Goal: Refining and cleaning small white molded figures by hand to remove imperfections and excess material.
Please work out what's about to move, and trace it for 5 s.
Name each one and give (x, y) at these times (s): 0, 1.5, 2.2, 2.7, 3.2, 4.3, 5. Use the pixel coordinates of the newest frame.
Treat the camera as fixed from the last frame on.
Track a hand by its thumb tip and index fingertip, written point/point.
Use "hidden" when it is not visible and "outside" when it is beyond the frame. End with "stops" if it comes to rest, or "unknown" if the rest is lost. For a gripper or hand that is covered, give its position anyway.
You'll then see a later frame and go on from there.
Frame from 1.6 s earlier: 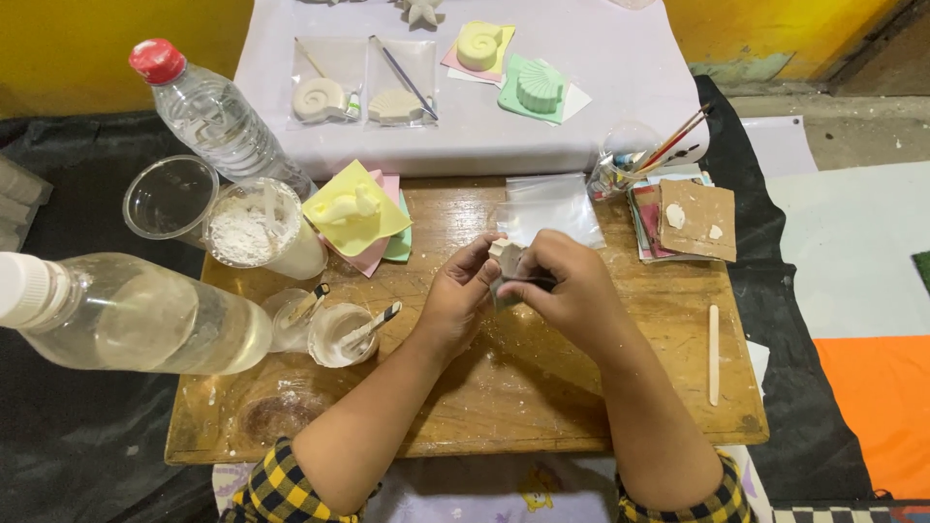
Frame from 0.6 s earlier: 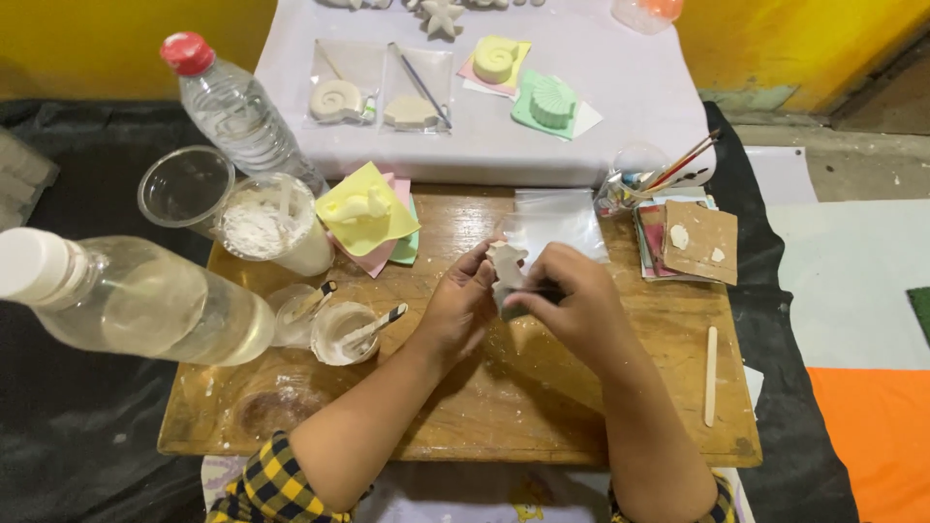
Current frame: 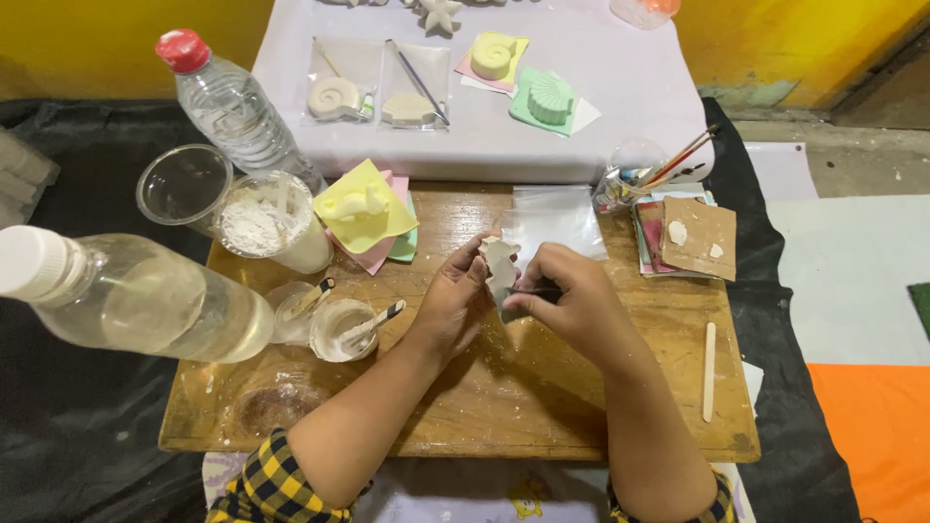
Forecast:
white plaster seahorse figure: (498, 267) (509, 277) (515, 283) (521, 295) (513, 286) (518, 297) (519, 298)
larger gray-green sandpaper piece: (516, 301) (515, 284) (533, 289) (540, 274) (538, 288) (555, 280) (566, 270)
left hand: (482, 257)/(491, 232) (497, 271)/(509, 247) (498, 279)/(509, 254) (507, 283)/(516, 260) (503, 279)/(514, 253) (508, 285)/(522, 262) (512, 281)/(524, 260)
right hand: (501, 299)/(526, 291) (506, 277)/(531, 278) (515, 289)/(550, 281) (523, 275)/(557, 275) (522, 287)/(560, 280) (526, 278)/(565, 274) (536, 265)/(564, 261)

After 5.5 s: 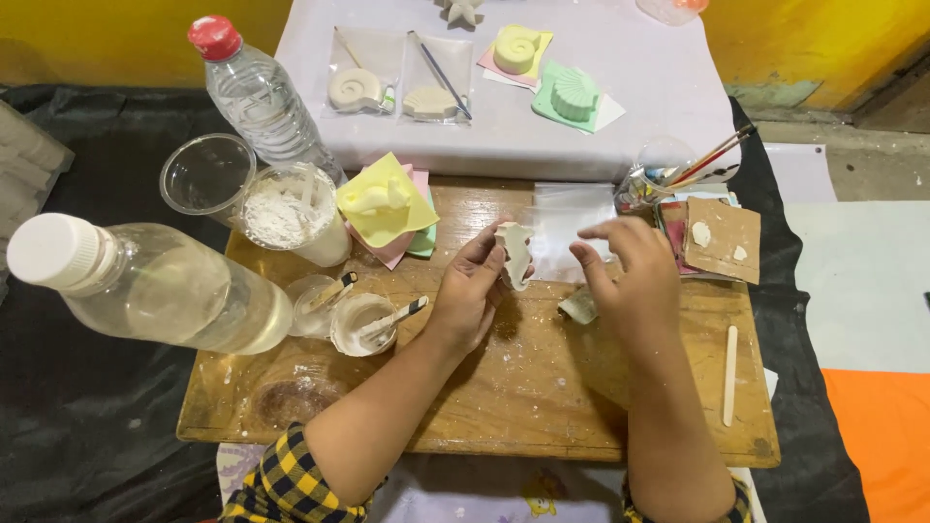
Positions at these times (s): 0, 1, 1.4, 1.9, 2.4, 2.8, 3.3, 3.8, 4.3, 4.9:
white plaster seahorse figure: (513, 254) (510, 258) (548, 243) (570, 257) (527, 255) (515, 246) (514, 251) (518, 252) (506, 242) (510, 239)
left hand: (500, 246)/(507, 219) (502, 263)/(511, 226) (503, 279)/(507, 258) (501, 263)/(504, 290) (536, 296)/(510, 234) (526, 279)/(499, 224) (529, 282)/(496, 226) (521, 282)/(501, 232) (520, 272)/(489, 221) (521, 270)/(488, 218)
right hand: (572, 246)/(583, 238) (520, 267)/(540, 234) (540, 261)/(543, 216) (589, 272)/(572, 215) (514, 279)/(533, 230) (527, 272)/(537, 222) (520, 252)/(533, 252) (516, 276)/(525, 268) (548, 241)/(551, 278) (549, 232)/(550, 246)

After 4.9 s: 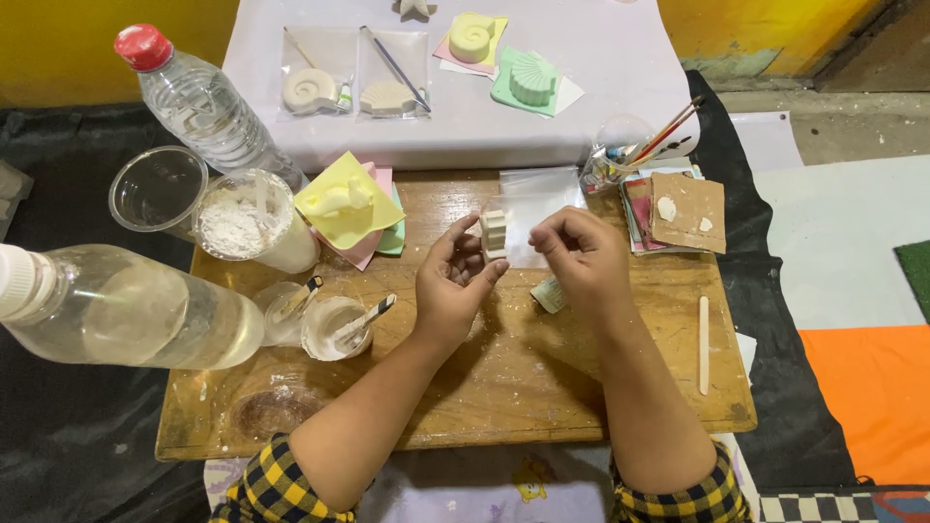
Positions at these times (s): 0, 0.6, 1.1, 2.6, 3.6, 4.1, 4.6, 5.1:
white plaster seahorse figure: (494, 235) (501, 240) (509, 245) (491, 241) (478, 239) (476, 238) (467, 235) (475, 237)
left hand: (506, 266)/(472, 216) (511, 270)/(484, 222) (511, 277)/(496, 227) (459, 266)/(476, 226) (453, 245)/(473, 222) (448, 243)/(467, 224) (442, 239)/(459, 219) (456, 244)/(471, 218)
right hand: (531, 226)/(532, 241) (544, 218)/(542, 233) (530, 240)/(528, 244) (490, 317)/(465, 261) (474, 314)/(455, 253) (479, 284)/(482, 260) (480, 284)/(485, 282) (478, 272)/(513, 214)

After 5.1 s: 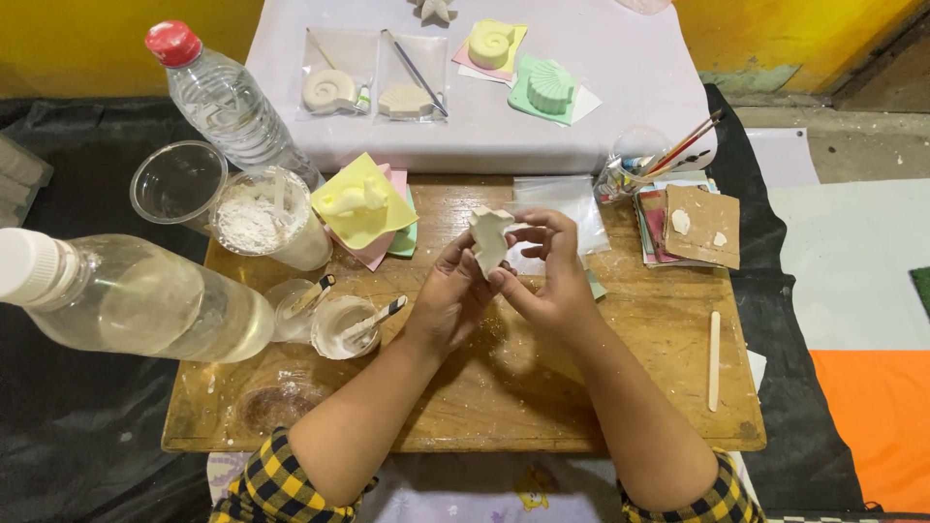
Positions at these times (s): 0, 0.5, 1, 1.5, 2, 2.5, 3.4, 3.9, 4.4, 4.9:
white plaster seahorse figure: (490, 241) (509, 256) (506, 250) (513, 255) (505, 251) (510, 262) (499, 259) (509, 272) (508, 255) (504, 248)
left hand: (470, 248)/(486, 222) (488, 262)/(501, 242) (486, 257)/(498, 232) (495, 265)/(504, 242) (483, 251)/(502, 232) (489, 260)/(510, 247) (478, 257)/(506, 248) (486, 263)/(509, 252) (485, 258)/(496, 240) (482, 256)/(485, 236)
right hand: (491, 277)/(529, 220) (521, 245)/(519, 276) (510, 264)/(531, 274) (549, 236)/(539, 256) (560, 225)/(555, 245) (618, 240)/(566, 262) (565, 262)/(550, 274) (498, 305)/(516, 261) (512, 282)/(516, 252) (510, 258)/(527, 283)

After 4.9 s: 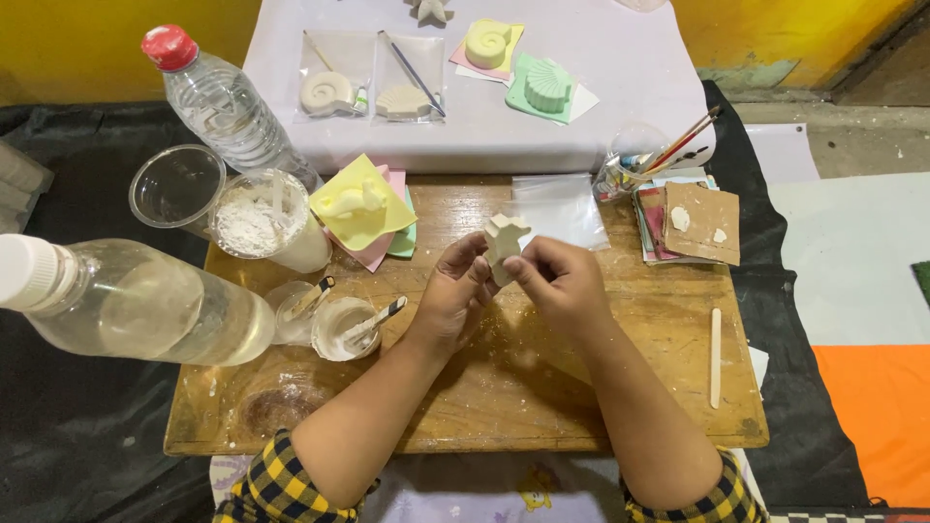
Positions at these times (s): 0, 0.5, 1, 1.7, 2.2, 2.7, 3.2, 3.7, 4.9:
white plaster seahorse figure: (503, 247) (506, 249) (485, 240) (553, 235) (505, 248) (486, 241) (489, 244) (483, 239) (468, 231)
larger gray-green sandpaper piece: (555, 300) (555, 300) (555, 300) (555, 300) (555, 300) (555, 300) (555, 300) (555, 300) (598, 260)
left hand: (481, 255)/(484, 235) (484, 255)/(486, 237) (460, 241)/(477, 228) (518, 274)/(501, 241) (492, 254)/(497, 234) (470, 244)/(483, 230) (478, 243)/(491, 230) (470, 242)/(478, 225) (447, 232)/(464, 232)
right hand: (509, 257)/(527, 282) (500, 269)/(532, 253) (527, 259)/(525, 257) (546, 256)/(554, 209) (507, 280)/(521, 218) (527, 255)/(528, 237) (506, 265)/(515, 248) (517, 275)/(521, 285) (609, 262)/(625, 245)

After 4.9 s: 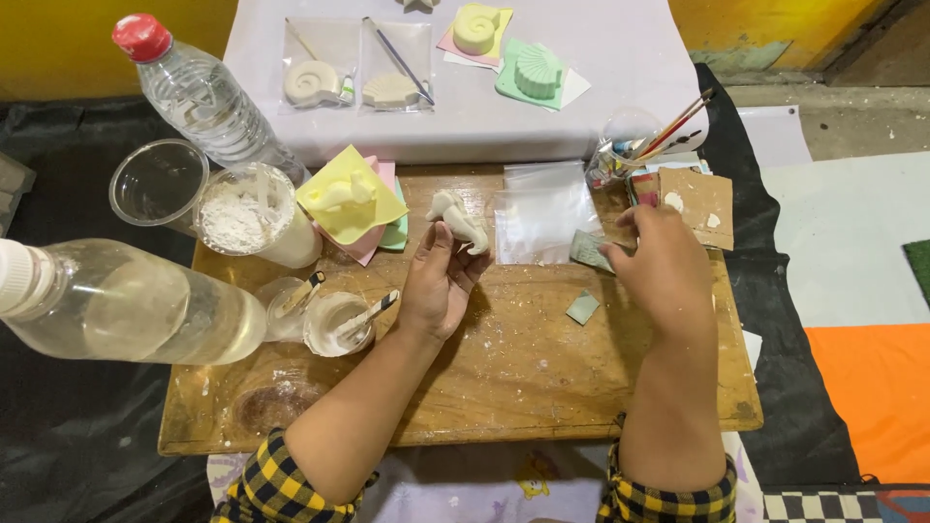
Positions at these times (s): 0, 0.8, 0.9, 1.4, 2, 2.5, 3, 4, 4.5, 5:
larger gray-green sandpaper piece: (591, 250) (614, 257) stops
small gray-green sandpaper piece: (581, 307) (525, 264) (519, 260) (502, 252) (503, 252) (505, 251) (508, 251) (511, 254) stops
left hand: (439, 225)/(456, 224) (462, 232)/(456, 206) (468, 236)/(455, 209) (485, 246)/(463, 213) (484, 246)/(458, 218) (480, 244)/(452, 213) (488, 246)/(462, 214) stops
right hand: (603, 252)/(619, 234) (528, 261)/(522, 260) (517, 256)/(515, 259) (504, 250)/(511, 246) (504, 252)/(515, 248) (508, 250)/(515, 246) (501, 258)/(514, 250) stops

